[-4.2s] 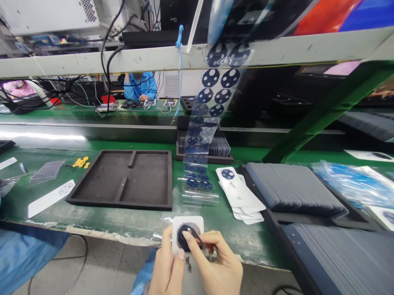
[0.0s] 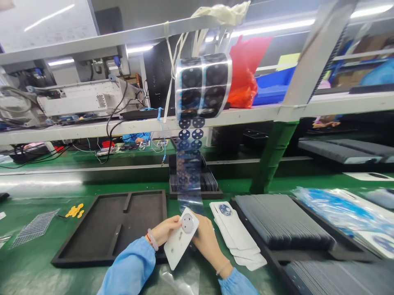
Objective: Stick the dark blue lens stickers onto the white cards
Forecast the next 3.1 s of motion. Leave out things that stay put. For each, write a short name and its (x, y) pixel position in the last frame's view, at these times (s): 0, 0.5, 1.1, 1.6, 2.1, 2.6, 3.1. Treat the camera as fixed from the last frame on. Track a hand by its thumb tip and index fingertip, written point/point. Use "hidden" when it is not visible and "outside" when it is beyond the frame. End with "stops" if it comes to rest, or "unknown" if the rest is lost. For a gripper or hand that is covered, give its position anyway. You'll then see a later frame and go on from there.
white phone-back card: (181, 238) (177, 232) (156, 233) (175, 284) outside stops
dark blue round lens sticker: hidden (190, 231) (199, 255) (182, 257) (179, 274) (181, 277) (181, 278)
left hand: (184, 222)/(184, 223) (178, 215)/(179, 218) (153, 219)/(153, 222) (163, 263)/(164, 263) (167, 287)/(169, 272) (168, 289)/(170, 272) (168, 289)/(171, 275)
right hand: (192, 229)/(187, 213) (197, 236)/(188, 226) (214, 240)/(201, 248) (187, 254)/(191, 259) (185, 272)/(192, 282) (185, 276)/(194, 286) (185, 276)/(194, 285)

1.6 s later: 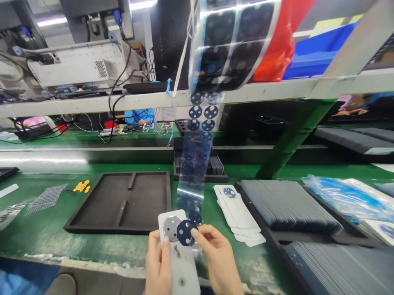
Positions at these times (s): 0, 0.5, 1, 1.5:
white phone-back card: (179, 255) (186, 271) stops
dark blue round lens sticker: (187, 233) (184, 246) (185, 249) (185, 250)
left hand: (169, 237)/(168, 236) (172, 257)/(173, 244) (172, 258)/(174, 244) (173, 259)/(175, 247)
right hand: (194, 230)/(196, 234) (190, 246)/(196, 254) (190, 249)/(198, 257) (191, 249)/(198, 257)

